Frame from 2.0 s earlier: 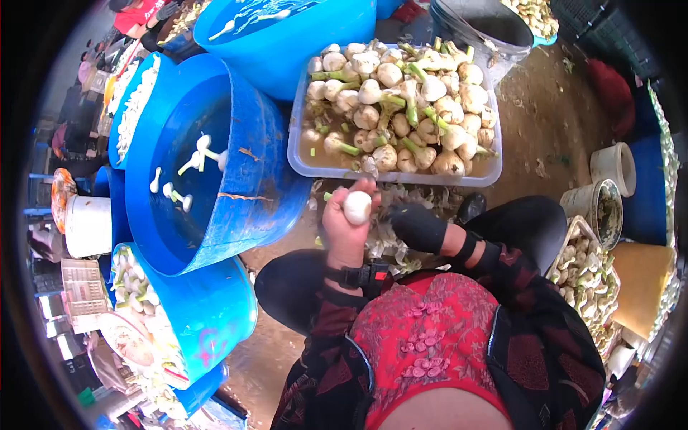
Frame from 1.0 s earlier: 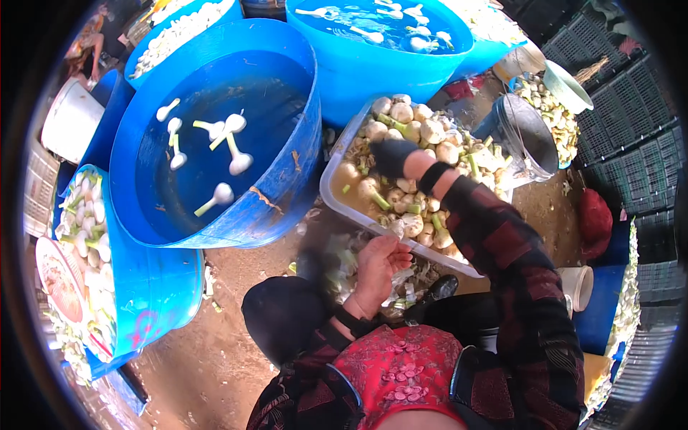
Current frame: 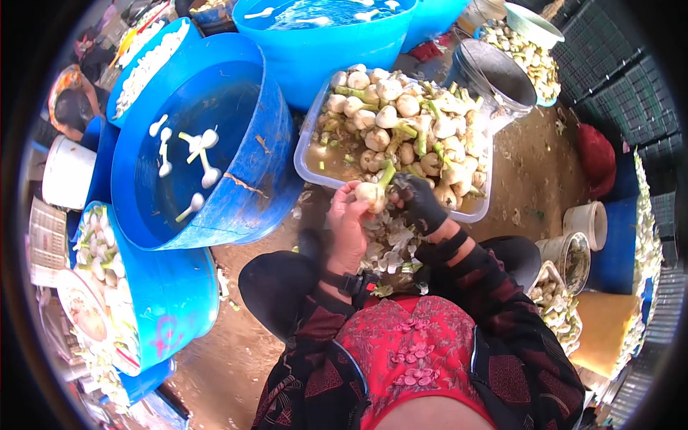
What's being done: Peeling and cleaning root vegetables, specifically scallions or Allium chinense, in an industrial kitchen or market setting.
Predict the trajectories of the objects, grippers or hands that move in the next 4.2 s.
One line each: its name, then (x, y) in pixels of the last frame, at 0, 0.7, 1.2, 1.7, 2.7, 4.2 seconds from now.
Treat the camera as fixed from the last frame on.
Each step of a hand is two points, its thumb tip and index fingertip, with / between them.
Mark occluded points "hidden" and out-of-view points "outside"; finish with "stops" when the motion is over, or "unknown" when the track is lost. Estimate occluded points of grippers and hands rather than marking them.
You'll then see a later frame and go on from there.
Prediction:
garlic bulb with green stem: (370, 195) (373, 203) (369, 208) (369, 211) (374, 221) (354, 220)
left hand: (364, 199)/(358, 184) (373, 203)/(369, 189) (355, 193)/(380, 201) (354, 193)/(381, 207) (393, 228)/(378, 201) (349, 197)/(362, 198)
right hand: (395, 183)/(390, 181) (383, 193)/(381, 191) (389, 204)/(389, 196) (387, 205)/(385, 200) (394, 216)/(392, 199) (400, 237)/(391, 220)

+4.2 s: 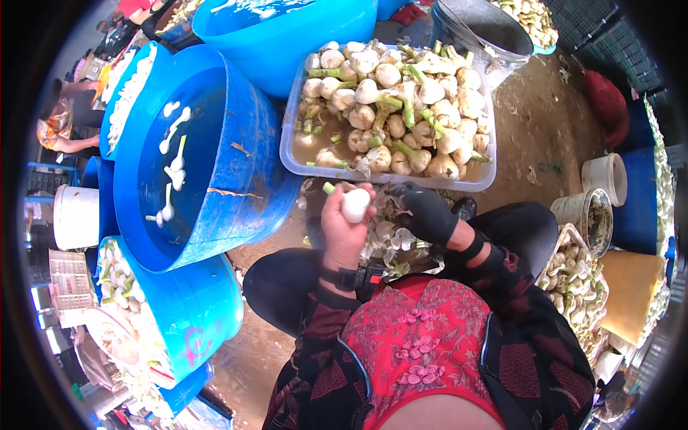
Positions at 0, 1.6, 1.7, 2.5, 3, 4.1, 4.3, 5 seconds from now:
garlic bulb with green stem: (355, 204) (176, 158) (176, 158) (176, 158) (176, 158) hidden hidden hidden
garlic bulb with green stem: (327, 158) (340, 183) (342, 188) (363, 196) (362, 199) (363, 202) (371, 202) (392, 204)
left hand: (336, 187)/(351, 185) (322, 180)/(347, 178) (326, 178)/(350, 176) (377, 200)/(355, 182) (340, 185)/(373, 188) (380, 207)/(358, 180) (387, 209)/(360, 182) (379, 199)/(386, 206)
right hand: (398, 221)/(386, 204) (362, 172)/(349, 162) (365, 174)/(353, 165) (368, 178)/(368, 180) (379, 194)/(376, 178) (383, 201)/(377, 185) (387, 194)/(388, 189) (393, 191)/(390, 181)

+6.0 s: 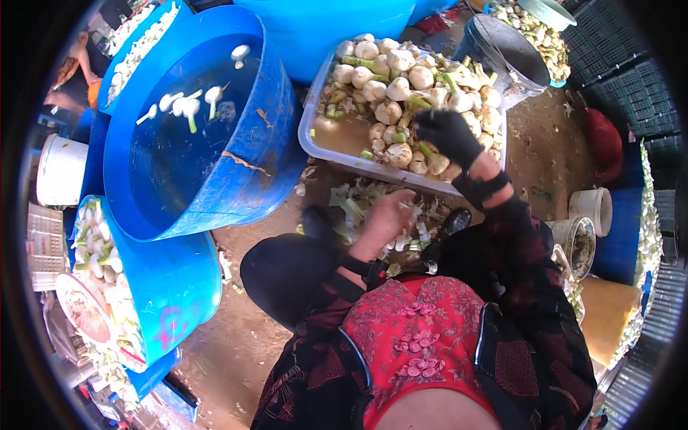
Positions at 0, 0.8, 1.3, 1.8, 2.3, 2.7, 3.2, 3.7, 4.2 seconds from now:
garlic bulb with green stem: (399, 155) (377, 144) (407, 181) (400, 186) (393, 188) (395, 191) (395, 193) (394, 208) (410, 195)
left hand: (410, 211)/(409, 191) (382, 136)/(379, 135) (425, 199)/(405, 165) (376, 158)/(406, 170) (379, 169)/(399, 177) (407, 197)/(400, 168) (411, 207)/(394, 180) (411, 215)/(415, 183) (397, 184)/(398, 198)
right hand: (414, 129)/(415, 122) (422, 169)/(418, 167) (413, 166)/(408, 171) (424, 182)/(420, 175) (419, 177)/(415, 174) (409, 197)/(406, 183) (410, 191)/(412, 186) (402, 190)/(400, 186) (426, 180)/(428, 175)

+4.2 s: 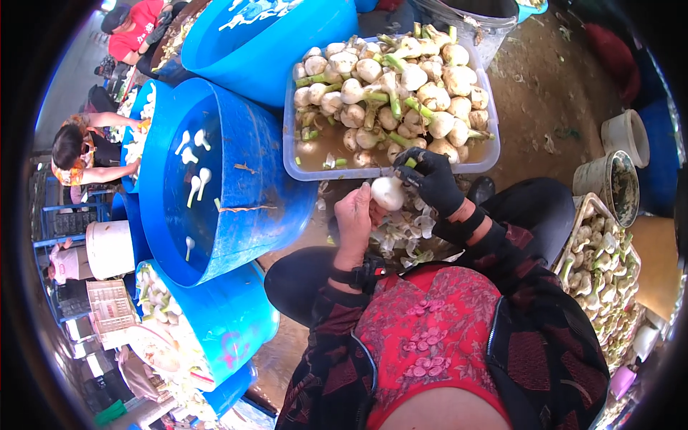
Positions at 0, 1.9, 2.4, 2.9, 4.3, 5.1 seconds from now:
garlic bulb with green stem: (388, 192) (199, 168) stops
garlic bulb with green stem: hidden (431, 129) (381, 176) (375, 182) (385, 199) (355, 199)
left hand: (371, 187)/(381, 198) (407, 182)/(407, 168) (397, 187)/(372, 161) (353, 178)/(382, 172) (398, 211)/(380, 185) (328, 190)/(338, 189)
right hand: (397, 173)/(398, 168) (423, 124)/(424, 111) (382, 156)/(384, 156) (396, 171)/(392, 159) (402, 183)/(401, 180) (428, 225)/(421, 201)

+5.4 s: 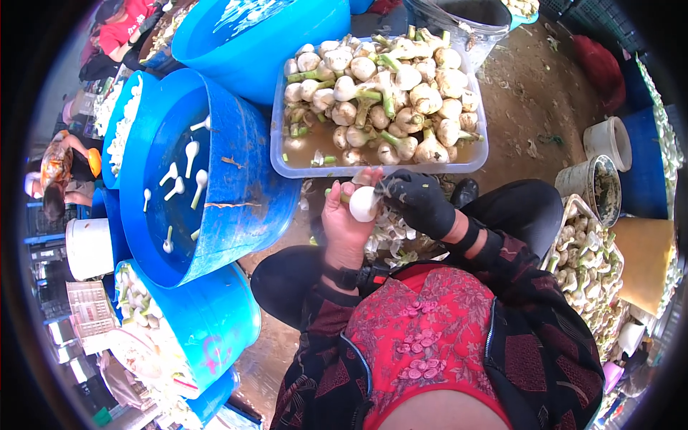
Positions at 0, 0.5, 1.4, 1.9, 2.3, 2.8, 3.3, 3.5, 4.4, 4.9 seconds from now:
garlic bulb with green stem: (363, 203) (233, 164) hidden hidden hidden hidden hidden hidden hidden hidden
garlic bulb with green stem: (405, 147) (405, 147) (386, 139) (387, 176) (379, 186) (371, 185) (380, 193) (383, 197) (384, 197) (343, 183)
left hand: (333, 185)/(343, 193) (224, 191)/(233, 154) (374, 143)/(381, 127) (398, 189)/(379, 164) (377, 192)/(369, 175) (373, 183)/(377, 180) (380, 188)/(373, 179) (390, 202)/(379, 183) (395, 204)/(388, 185) (312, 179)/(329, 162)
right hand: (389, 197)/(385, 190) (394, 230)/(382, 213) (421, 156)/(424, 135) (396, 159)/(394, 172) (387, 179)/(390, 189) (387, 186)/(384, 188) (393, 181)/(389, 180) (396, 174)/(396, 172) (393, 185)/(392, 179) (385, 242)/(375, 236)

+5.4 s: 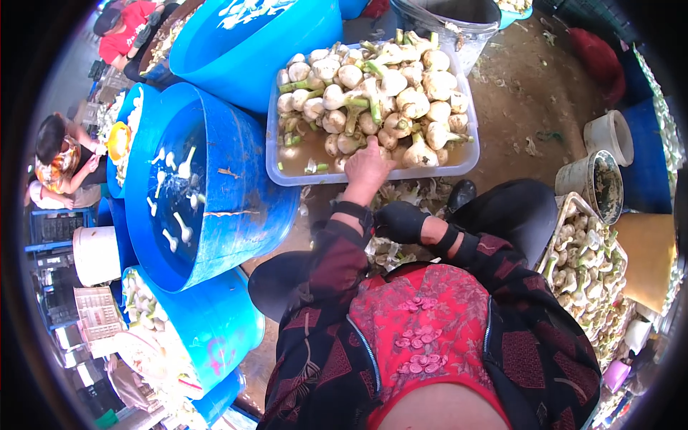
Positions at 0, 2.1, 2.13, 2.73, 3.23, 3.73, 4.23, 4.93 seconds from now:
garlic bulb with green stem: (380, 155) (369, 202) (368, 201) (361, 199) (374, 206) (364, 202) (373, 206) (360, 209)
left hand: (391, 163)/(373, 147) (355, 193)/(371, 196) (350, 193)/(371, 195) (374, 210)/(358, 185) (382, 215)/(374, 188) (372, 213)/(359, 184) (380, 215)/(370, 190) (352, 204)/(362, 193)
right hand: (380, 234)/(378, 228) (384, 191)/(379, 185) (385, 190)/(378, 185) (380, 204)/(374, 175) (387, 185)/(387, 180) (393, 199)/(388, 194) (382, 190)/(383, 183) (375, 207)/(378, 205)

